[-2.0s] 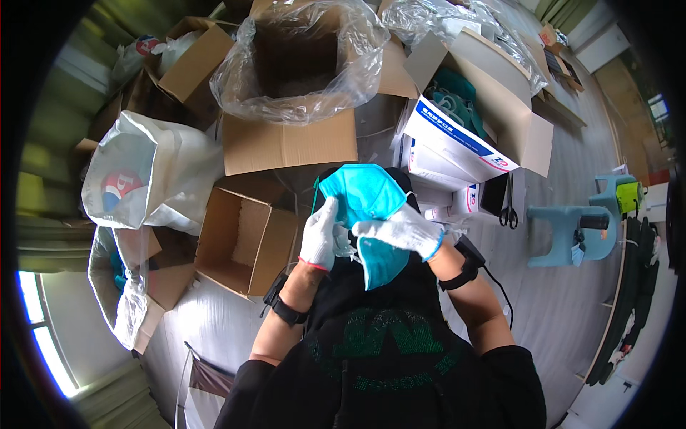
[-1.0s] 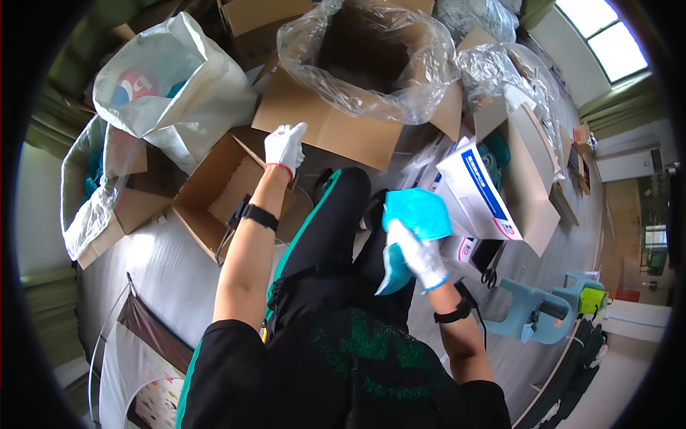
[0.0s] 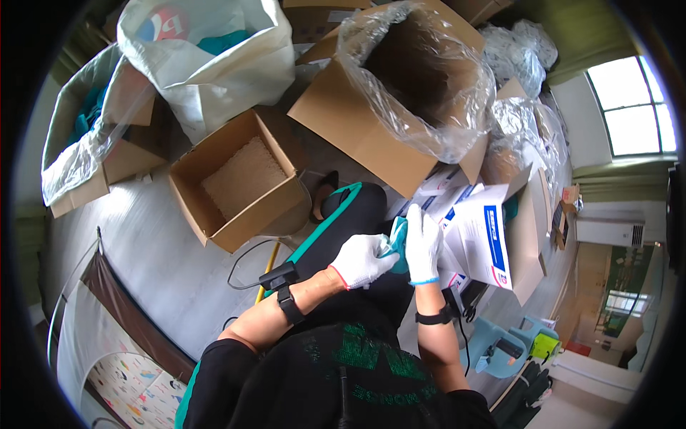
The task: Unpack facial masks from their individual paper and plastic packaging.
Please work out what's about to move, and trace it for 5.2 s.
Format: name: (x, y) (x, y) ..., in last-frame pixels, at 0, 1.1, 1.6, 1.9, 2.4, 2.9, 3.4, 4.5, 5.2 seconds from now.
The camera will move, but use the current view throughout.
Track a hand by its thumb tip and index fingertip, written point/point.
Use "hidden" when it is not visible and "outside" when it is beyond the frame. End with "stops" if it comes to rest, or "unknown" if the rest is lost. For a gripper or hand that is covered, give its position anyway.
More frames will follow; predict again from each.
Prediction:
bundle of white elastic straps: hidden (282, 180) (354, 204) (367, 207) (358, 216) (350, 223) (326, 241) (374, 263) (380, 268)
left hand: (396, 261)/(385, 264) (277, 141)/(301, 154) (338, 134)/(355, 149) (352, 148)/(366, 158) (350, 160)/(359, 169) (321, 164)/(329, 172) (300, 202)/(305, 207) (375, 262)/(369, 261) (377, 253)/(375, 274)
right hand: (412, 210)/(410, 221) (334, 156)/(319, 156) (403, 207)/(361, 216) (406, 221)/(385, 224) (375, 238)/(367, 239) (384, 243)/(376, 250) (363, 252)/(361, 257) (383, 262)/(380, 267) (388, 259)/(384, 275)

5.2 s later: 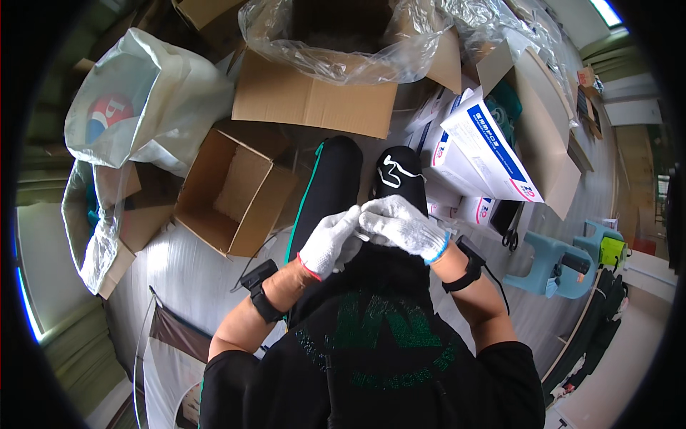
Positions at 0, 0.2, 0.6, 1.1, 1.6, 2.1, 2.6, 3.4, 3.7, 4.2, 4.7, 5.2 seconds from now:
bundle of white elastic straps: (360, 227) (364, 238) (362, 183) (361, 138) (361, 103) (345, 130) (305, 158) (324, 144) (330, 162) (301, 159) (300, 191) (299, 200)
left hand: (353, 212)/(360, 234) (355, 207)/(364, 232) (337, 170)/(328, 197) (324, 124)/(318, 153) (310, 92)/(307, 123) (321, 91)/(335, 120) (355, 131)/(356, 143) (286, 104)/(273, 129) (311, 118)/(294, 124) (322, 153)/(317, 165) (329, 180)/(329, 182) (342, 187)/(334, 193)
right hand: (360, 216)/(366, 235) (369, 205)/(373, 225) (385, 171)/(393, 201) (401, 129)/(401, 165) (405, 101)/(401, 127) (387, 118)/(371, 132) (367, 130)/(358, 155) (379, 139)/(377, 160) (350, 124)/(344, 138) (330, 184)/(332, 198) (341, 184)/(335, 186) (307, 147)/(303, 147)

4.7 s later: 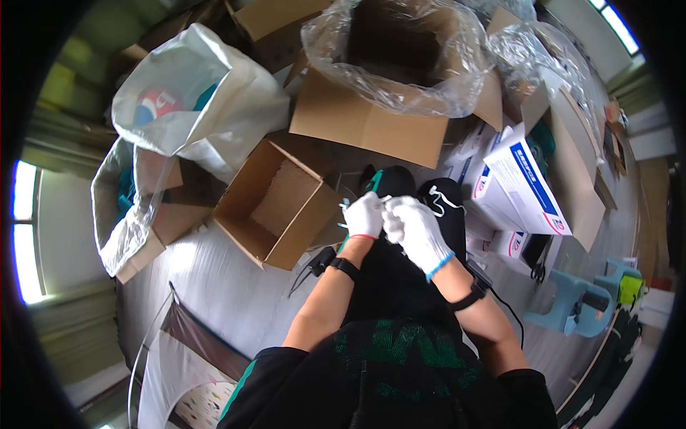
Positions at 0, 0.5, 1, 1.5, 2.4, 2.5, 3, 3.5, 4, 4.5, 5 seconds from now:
bundle of white elastic straps: (346, 211) (344, 220) (400, 202) (412, 198) (420, 210) (419, 209) (419, 229) (381, 205) (337, 213) (231, 230) (268, 238)
single white elastic strap: (441, 201) (441, 201) (434, 198) (429, 197) (421, 207) (420, 206) hidden hidden hidden hidden hidden
left hand: (376, 203)/(374, 206) (388, 211)/(379, 216) (417, 208)/(414, 208) (424, 199)/(428, 202) (426, 215)/(430, 219) (426, 217)/(429, 220) (430, 203)/(427, 211) (385, 184)/(372, 191) (332, 196)/(327, 202) (223, 225)/(233, 229) (265, 226)/(271, 232)
right hand: (394, 206)/(388, 208) (365, 168)/(359, 168) (440, 196)/(447, 197) (431, 210)/(436, 209) (437, 211)/(434, 208) (433, 217)/(432, 213) (436, 218)/(435, 226) (414, 215)/(414, 225) (369, 244)/(367, 246) (384, 198)/(378, 191) (390, 209)/(387, 198)

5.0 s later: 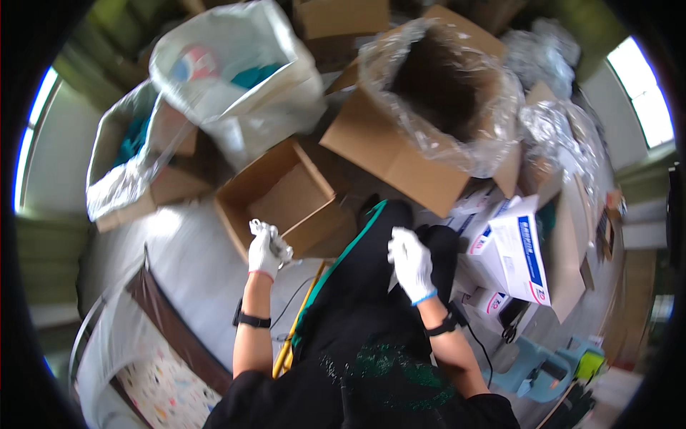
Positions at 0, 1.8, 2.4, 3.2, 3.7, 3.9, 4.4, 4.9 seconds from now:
teal face mask with white straps: hidden hidden hidden (571, 253) (585, 237) (566, 202) (549, 183) (542, 193)
teal face mask with white straps: hidden hidden hidden (573, 275) (581, 288) (582, 265) (579, 245) (586, 252)
left hand: (268, 224)/(273, 232) (419, 202)/(424, 192) (417, 225)/(423, 221) (499, 239)/(511, 222) (580, 242)/(578, 235) (559, 207)/(559, 206) (534, 185)/(537, 197) (534, 203)/(534, 207)
right hand: (395, 243)/(394, 233) (548, 257)/(550, 253) (543, 235)/(542, 228) (587, 258)/(588, 255) (604, 273)/(605, 262) (603, 273)/(603, 258) (585, 268)/(586, 253) (595, 264)/(596, 272)

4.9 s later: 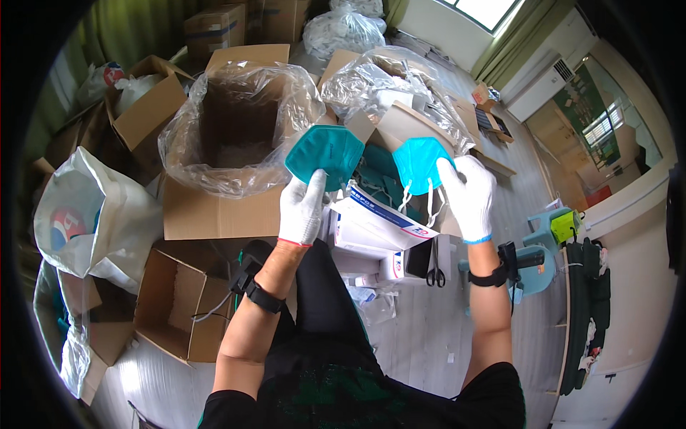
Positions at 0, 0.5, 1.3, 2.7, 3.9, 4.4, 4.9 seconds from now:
teal face mask with white straps: (325, 156) (346, 174) (319, 182) (286, 201) (245, 242) (269, 267) (261, 248)
teal face mask with white straps: (422, 164) (351, 172) (324, 182) (290, 200) (246, 241) (272, 266) (263, 247)
small bunch of white elastic straps: hidden hidden hidden hidden hidden (282, 225) (309, 231)
left hand: (320, 171)/(329, 172) (347, 219)/(350, 203) (309, 181)/(311, 179) (255, 194)/(264, 189) (264, 241)/(260, 246) (243, 244)/(262, 250) (257, 283)/(261, 254)
right hand: (442, 165)/(453, 171) (336, 204)/(347, 200) (344, 189)/(336, 188) (296, 225)/(293, 216) (268, 191)/(266, 199) (286, 233)/(279, 223) (284, 236)/(289, 235)

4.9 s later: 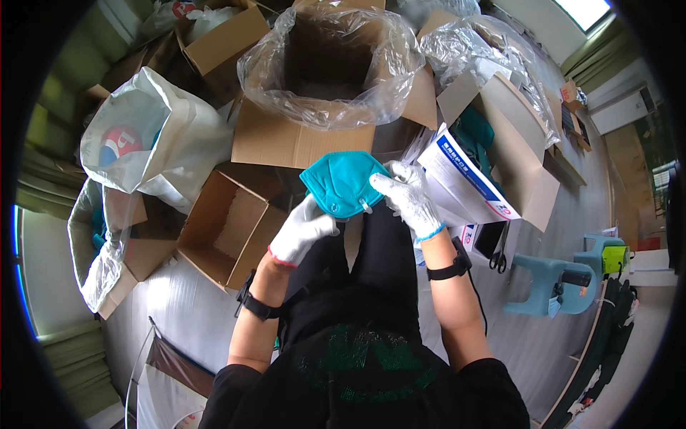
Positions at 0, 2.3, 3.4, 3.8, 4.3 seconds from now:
small bunch of white elastic straps: (399, 178) (421, 200) (425, 197) (443, 200) (368, 250)
left hand: (334, 220)/(342, 191) (385, 216)/(398, 178) (390, 213)/(390, 214) (371, 223)/(369, 222) (354, 262)/(356, 260)
right hand: (372, 177)/(375, 178) (433, 181)/(427, 170) (436, 191)/(435, 169) (440, 188)/(438, 175) (365, 254)/(375, 259)

